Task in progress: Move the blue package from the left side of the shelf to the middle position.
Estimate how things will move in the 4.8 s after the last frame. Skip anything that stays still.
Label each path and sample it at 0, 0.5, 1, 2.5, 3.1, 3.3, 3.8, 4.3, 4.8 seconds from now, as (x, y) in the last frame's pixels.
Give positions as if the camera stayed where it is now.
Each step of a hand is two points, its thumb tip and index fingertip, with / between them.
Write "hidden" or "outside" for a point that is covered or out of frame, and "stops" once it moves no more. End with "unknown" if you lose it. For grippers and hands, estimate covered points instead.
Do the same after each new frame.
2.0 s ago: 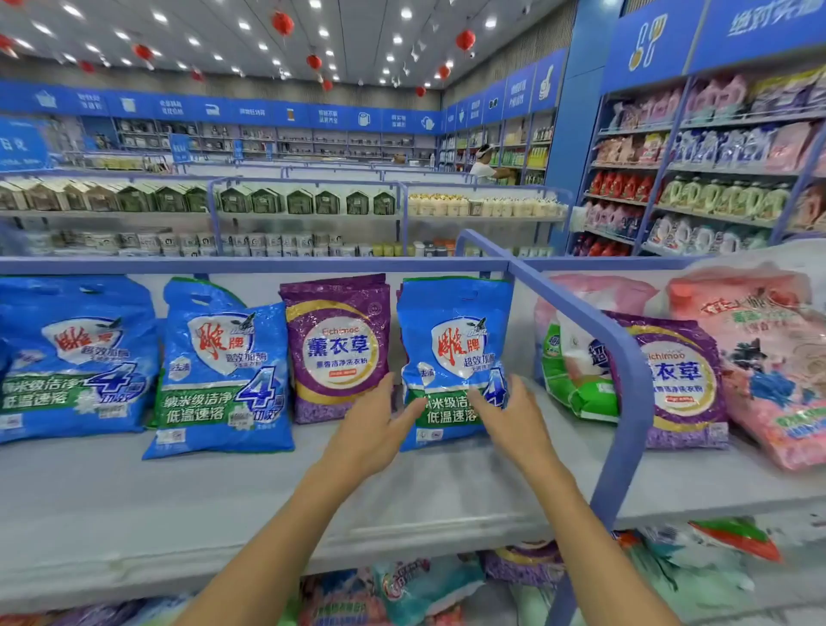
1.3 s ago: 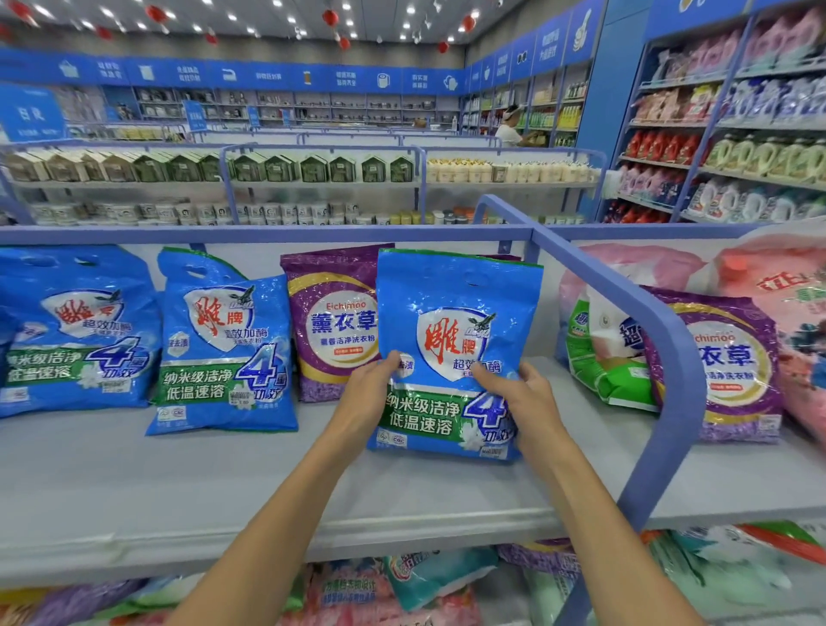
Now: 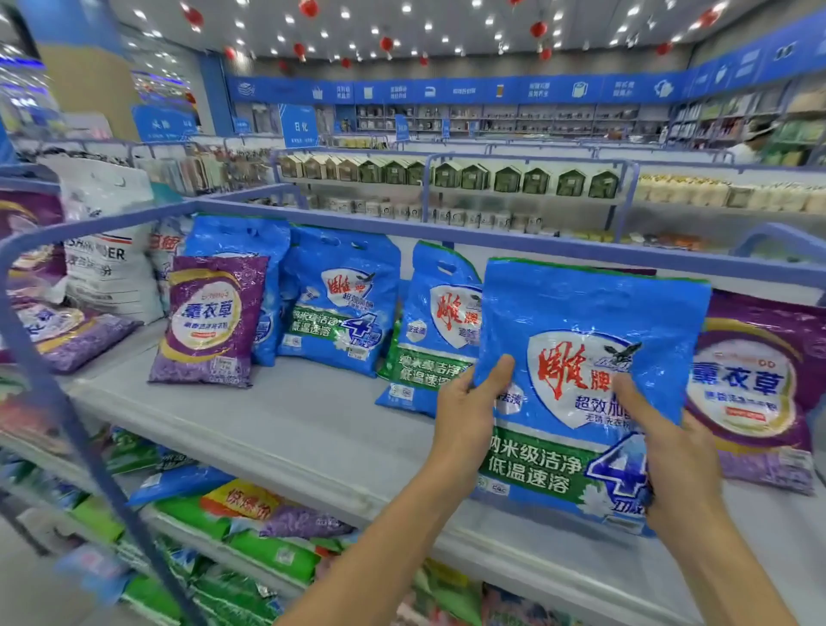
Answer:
blue detergent bag: (581, 394) (355, 334) (337, 314) (317, 305) stops
purple lavender detergent bag: (210, 320) (210, 320) (210, 320) (211, 318) (248, 300) (304, 322) (495, 388) (588, 370) (582, 373)
left hand: (509, 361)/(519, 368) (297, 301)/(307, 304) (274, 277)/(281, 302) (193, 331)/(185, 329) (199, 282)/(232, 285) (263, 297)/(286, 298) (459, 324)/(474, 329) (551, 296)/(558, 306) (552, 374)/(532, 341)
right hand: (615, 381)/(611, 375) (366, 313)/(368, 312) (349, 289)/(347, 302) (200, 339)/(247, 325) (265, 301)/(272, 300) (328, 309)/(321, 316) (556, 378)/(539, 378) (654, 352)/(641, 352) (598, 443)/(626, 410)

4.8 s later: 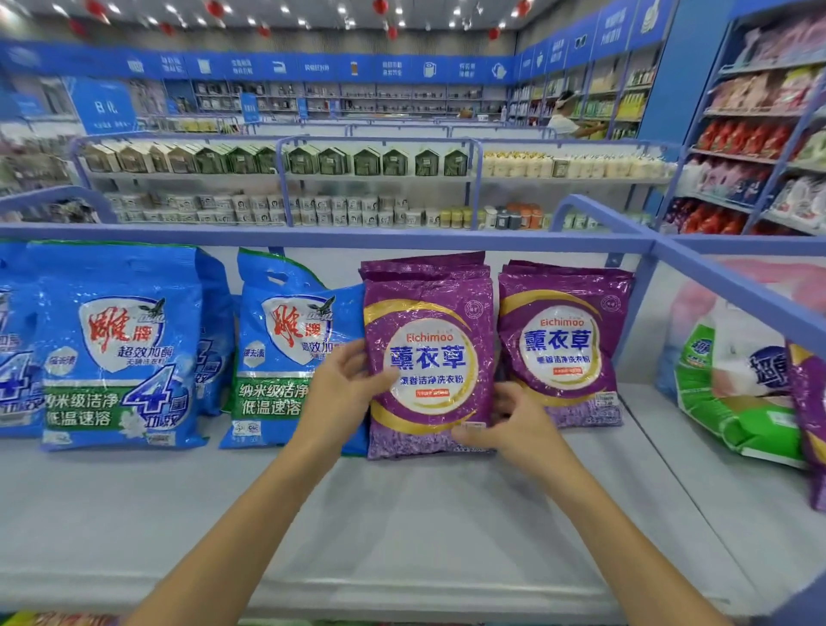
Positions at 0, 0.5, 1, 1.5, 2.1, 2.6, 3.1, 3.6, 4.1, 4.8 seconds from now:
purple lavender detergent bag: (430, 367) (437, 360) (454, 363) stops
blue detergent bag with creased top: (290, 352) (290, 352) (304, 356) (294, 367) (244, 385) (269, 370) (276, 374) (175, 379) outside outside
left hand: (399, 375)/(377, 344) (406, 426)/(386, 358) (303, 403)/(273, 379) (267, 413)/(254, 397) (161, 326)/(185, 315) (167, 294)/(186, 295) (237, 461)/(247, 405) (125, 446)/(141, 422) outside outside
right hand: (451, 434)/(474, 392) (452, 430)/(478, 399) (352, 422)/(366, 390) (287, 390)/(319, 374) (297, 307)/(294, 310) (331, 298)/(328, 298) (291, 470)/(316, 382) (146, 440)/(214, 406) outside/(9, 431) outside

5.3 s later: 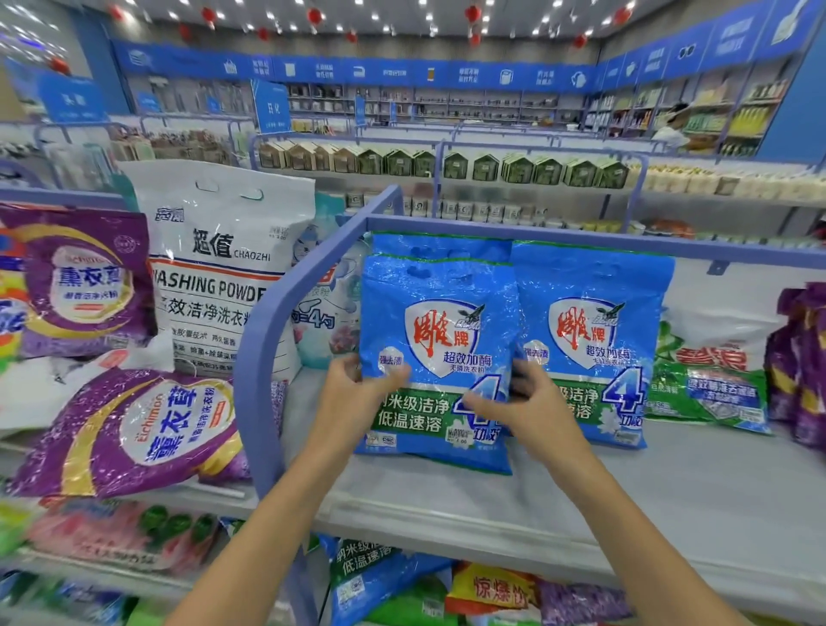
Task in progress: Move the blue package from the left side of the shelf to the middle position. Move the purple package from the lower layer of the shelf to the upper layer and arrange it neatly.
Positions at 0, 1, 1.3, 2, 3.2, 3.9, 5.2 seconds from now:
blue detergent bag with creased top: (438, 361) (442, 345) (439, 346) (440, 352) stops
purple lavender detergent bag: (142, 432) (142, 432) (142, 432) (142, 432) (152, 387) (84, 445) outside
left hand: (414, 371)/(381, 357) (402, 426)/(377, 392) (404, 429)/(367, 388) outside/(263, 602) (56, 371)/(90, 370) outside outside
right hand: (463, 403)/(492, 371) (459, 429)/(481, 388) (469, 434)/(489, 388) outside/(487, 616) (143, 459)/(207, 417) (1, 615)/(106, 498) outside

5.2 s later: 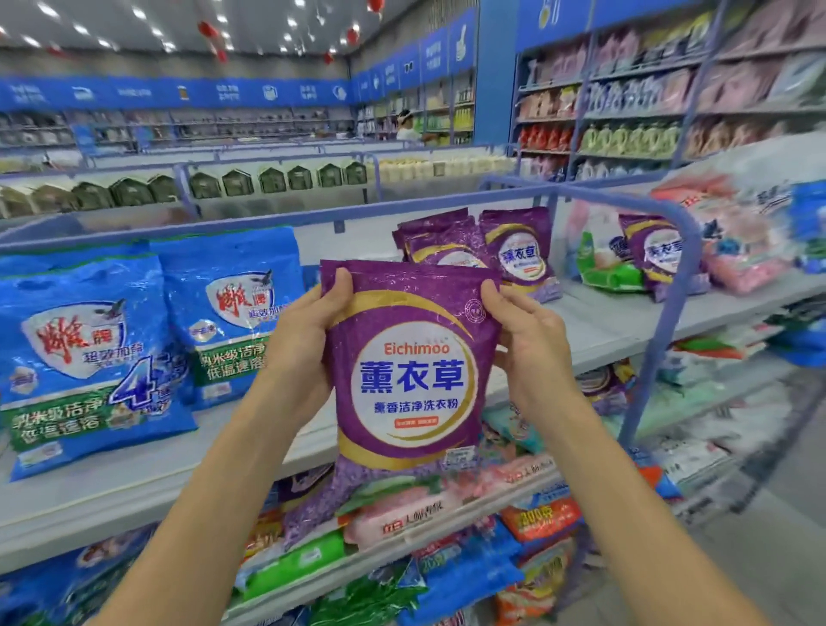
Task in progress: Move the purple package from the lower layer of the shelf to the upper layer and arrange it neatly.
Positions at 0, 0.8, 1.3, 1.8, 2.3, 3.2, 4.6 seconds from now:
purple lavender detergent bag: (408, 381) (533, 268) (545, 254) (538, 259) stops
left hand: (355, 274)/(374, 281) (496, 224)/(504, 230) (513, 211)/(517, 220) (535, 264)/(518, 258) (534, 308)/(518, 289) (577, 337)/(538, 321) (733, 291)/(689, 279)
right hand: (478, 288)/(472, 302) (571, 213)/(573, 217) (572, 204)/(567, 213) (561, 257)/(559, 269) (550, 296)/(557, 281) (606, 326)/(593, 307) (758, 287)/(742, 273)

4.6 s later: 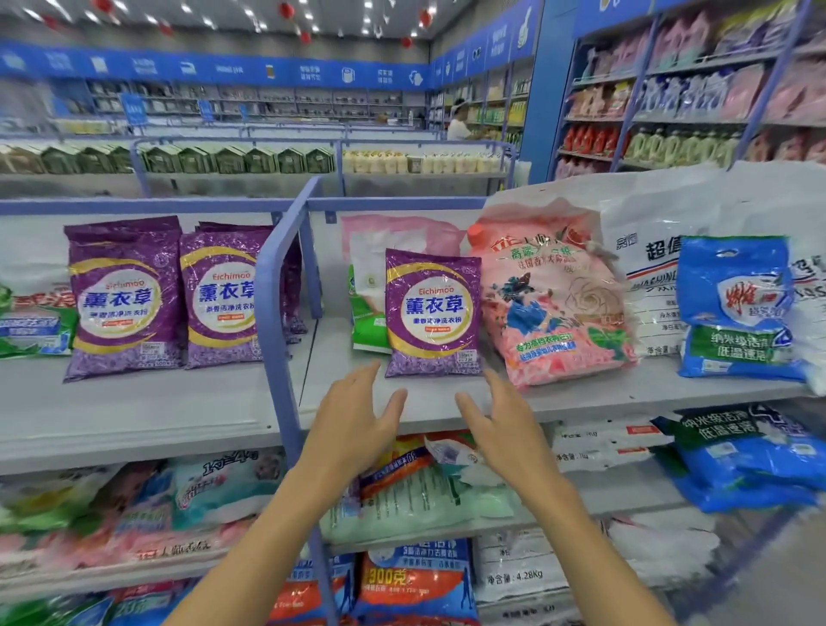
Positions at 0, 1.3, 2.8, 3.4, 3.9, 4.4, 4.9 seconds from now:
purple lavender detergent bag: (434, 314) (427, 359) (52, 338) (108, 316) (110, 314) (106, 312) (126, 328)
left hand: (403, 390)/(377, 358) (434, 430)/(409, 382) (8, 396)/(8, 367) (86, 351)/(71, 329) (80, 378)/(65, 351) (77, 374)/(60, 350) (44, 390)/(47, 356)
right hand: (459, 391)/(481, 362) (454, 407)/(451, 378) (69, 372)/(84, 347) (112, 338)/(134, 329) (117, 371)/(136, 359) (111, 368)/(138, 361) (92, 384)/(141, 360)

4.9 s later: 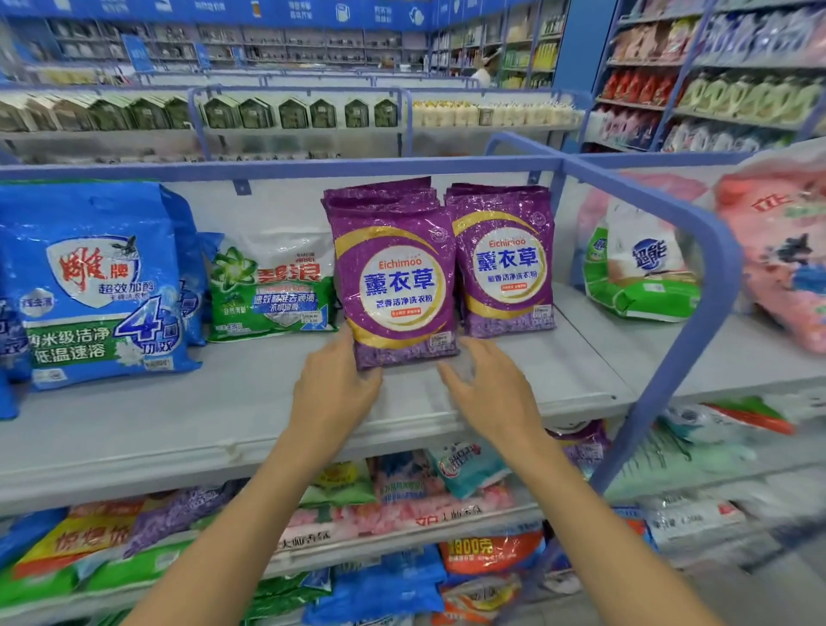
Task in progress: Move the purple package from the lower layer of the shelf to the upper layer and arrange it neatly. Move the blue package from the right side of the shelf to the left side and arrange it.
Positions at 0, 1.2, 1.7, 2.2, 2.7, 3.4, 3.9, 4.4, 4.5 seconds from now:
left hand: (381, 368)/(364, 332) outside outside outside outside outside outside outside outside
right hand: (442, 361)/(460, 335) outside outside outside outside outside outside outside outside

